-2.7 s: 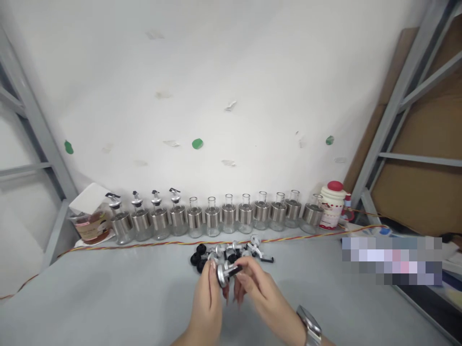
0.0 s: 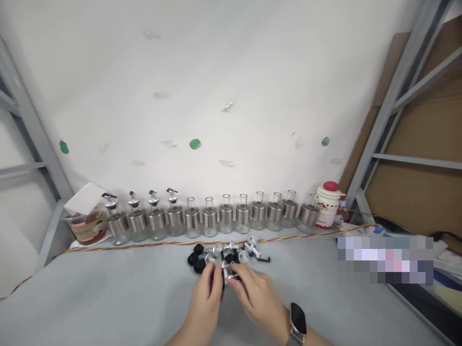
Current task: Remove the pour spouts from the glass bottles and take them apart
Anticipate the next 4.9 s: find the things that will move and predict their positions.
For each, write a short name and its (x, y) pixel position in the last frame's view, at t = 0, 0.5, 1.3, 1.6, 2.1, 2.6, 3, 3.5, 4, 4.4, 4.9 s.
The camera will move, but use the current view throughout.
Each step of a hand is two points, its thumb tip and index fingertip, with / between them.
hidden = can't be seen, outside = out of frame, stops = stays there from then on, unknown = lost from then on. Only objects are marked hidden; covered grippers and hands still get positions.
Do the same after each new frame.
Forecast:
silver pour spout body: (227, 274) (230, 274) (233, 279) (231, 274) (227, 280) (231, 277) (224, 270) (233, 279) (236, 292) (237, 295) (236, 285)
black spout stopper: hidden hidden hidden hidden hidden (224, 281) (216, 273) (223, 281) (226, 283) (228, 285) (230, 287)
black spout flip lid: hidden hidden hidden hidden (239, 276) (243, 264) (245, 255) (248, 258) (251, 262) stops
left hand: (221, 267)/(224, 277) (225, 274)/(227, 282) (226, 278)/(231, 289) (223, 273)/(227, 286) (220, 276)/(225, 289) (223, 275)/(229, 289) (213, 259)/(221, 270) (222, 279)/(228, 280) (226, 285)/(234, 297) (229, 281)/(239, 298) (231, 289)/(231, 289)
right hand: (232, 279)/(227, 271) (239, 271)/(236, 277) (242, 270)/(236, 274) (241, 270)/(233, 271) (233, 275)/(233, 278) (240, 271)/(235, 275) (250, 249)/(243, 256) (241, 253)/(238, 278) (236, 272)/(240, 297) (244, 281)/(244, 301) (233, 272)/(237, 298)

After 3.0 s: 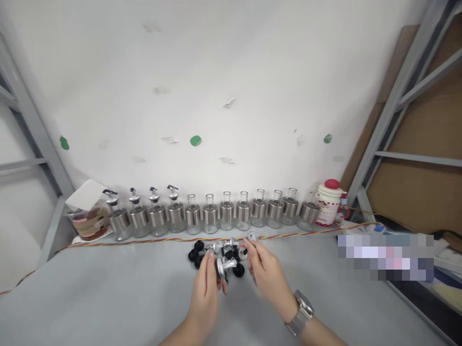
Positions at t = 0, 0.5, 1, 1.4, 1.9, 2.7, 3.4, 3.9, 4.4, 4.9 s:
silver pour spout body: (224, 266) (233, 275) (236, 288) (237, 291) (236, 281) (234, 274) (228, 274) (233, 277) (231, 274) (228, 273)
black spout stopper: (216, 269) (224, 277) (226, 279) (228, 281) (230, 283) (228, 275) (220, 273) (227, 278) (225, 276) (222, 275)
left hand: (213, 256)/(221, 266) (223, 275)/(228, 276) (226, 281)/(234, 292) (229, 277)/(239, 293) (231, 284)/(231, 285) (225, 271)/(230, 279) (215, 270)/(219, 274) (223, 275)/(226, 278) (220, 268)/(225, 276) (218, 265)/(223, 276)
right hand: (251, 245)/(243, 252) (241, 250)/(238, 274) (236, 268)/(240, 293) (244, 277)/(244, 297) (233, 269)/(237, 294) (238, 266)/(238, 282) (237, 254)/(229, 285) (233, 261)/(242, 289) (233, 262)/(235, 282) (233, 267)/(237, 282)

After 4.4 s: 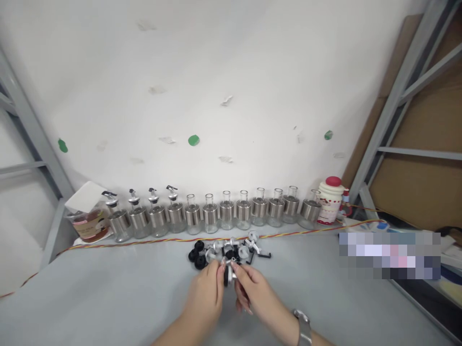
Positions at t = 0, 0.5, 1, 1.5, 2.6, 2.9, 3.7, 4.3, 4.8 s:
silver pour spout body: (231, 274) (228, 273) (233, 275) (227, 274) (242, 251) (239, 249) (237, 252) hidden hidden
black spout stopper: (225, 276) (222, 275) (226, 276) (219, 273) (220, 276) (220, 276) (218, 269) hidden hidden
left hand: (220, 268)/(225, 276) (218, 265)/(224, 276) (222, 275)/(223, 277) (217, 260)/(222, 277) (205, 250)/(201, 251) (210, 257)/(205, 246) (220, 269)/(211, 244) (219, 265)/(213, 245) (217, 268)/(213, 246)
right hand: (233, 262)/(235, 282) (233, 267)/(237, 283) (234, 261)/(238, 285) (234, 274)/(237, 289) (244, 251)/(244, 255) (244, 254)/(240, 249) (242, 259)/(238, 247) (210, 238)/(199, 229) (164, 206)/(165, 199)

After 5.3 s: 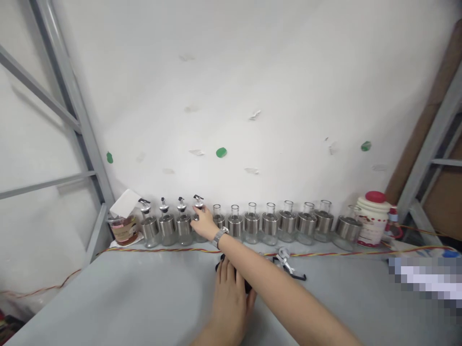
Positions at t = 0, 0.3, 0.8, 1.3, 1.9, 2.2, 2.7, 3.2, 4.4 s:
glass bottle with steel sleeve: (200, 224) (203, 224) (216, 221) (244, 261) (263, 279) (257, 277) (252, 276) (247, 271) hidden
silver and black pour spout: (199, 204) (203, 204) (235, 189) (270, 236) (300, 270) (298, 267) (300, 280) (297, 277) (301, 272)
left hand: (245, 286)/(244, 260) (247, 290)/(245, 263) (228, 260)/(222, 241) (232, 276)/(232, 251) (236, 292)/(251, 265) (233, 287)/(245, 260) (230, 282)/(240, 262) (225, 268)/(238, 252) unknown
right hand: (192, 222)/(193, 207) (191, 223)/(195, 207) (225, 215)/(224, 192) (292, 263)/(279, 253) (294, 261)/(299, 271) (293, 274)/(290, 262) (289, 285)/(287, 273) (285, 280)/(283, 273) (291, 268)/(290, 271)

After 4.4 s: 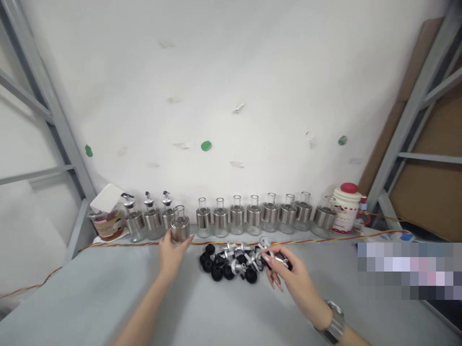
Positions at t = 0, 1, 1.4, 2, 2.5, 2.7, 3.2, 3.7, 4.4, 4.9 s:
silver and black pour spout: (274, 257) (269, 261) (269, 261) (270, 260) (269, 258) (268, 256) (246, 280) (238, 270) (242, 273) (242, 285)
right hand: (265, 254)/(265, 257) (261, 258)/(260, 262) (261, 258)/(262, 262) (260, 256)/(264, 262) (259, 254)/(264, 262) (259, 253)/(261, 264) (251, 270)/(248, 286) (245, 277)/(235, 274) (247, 281)/(239, 270) (241, 303)/(242, 288)

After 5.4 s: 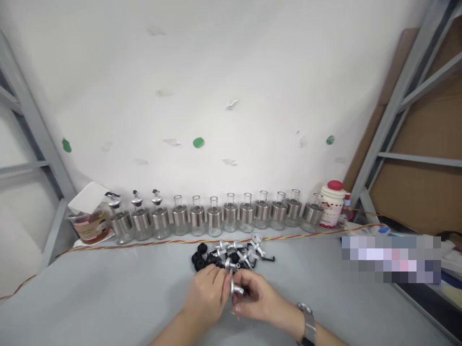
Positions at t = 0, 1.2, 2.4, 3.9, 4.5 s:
silver and black pour spout: (236, 288) (230, 284) (231, 288) (227, 276) (231, 279)
left hand: (226, 276)/(228, 286) (223, 266)/(219, 277) (222, 266)/(217, 279) (219, 256)/(223, 281) (224, 260)/(230, 288)
right hand: (234, 314)/(235, 291) (242, 290)/(244, 297) (244, 296)/(245, 304) (237, 288)/(231, 253) (242, 282)/(234, 278)

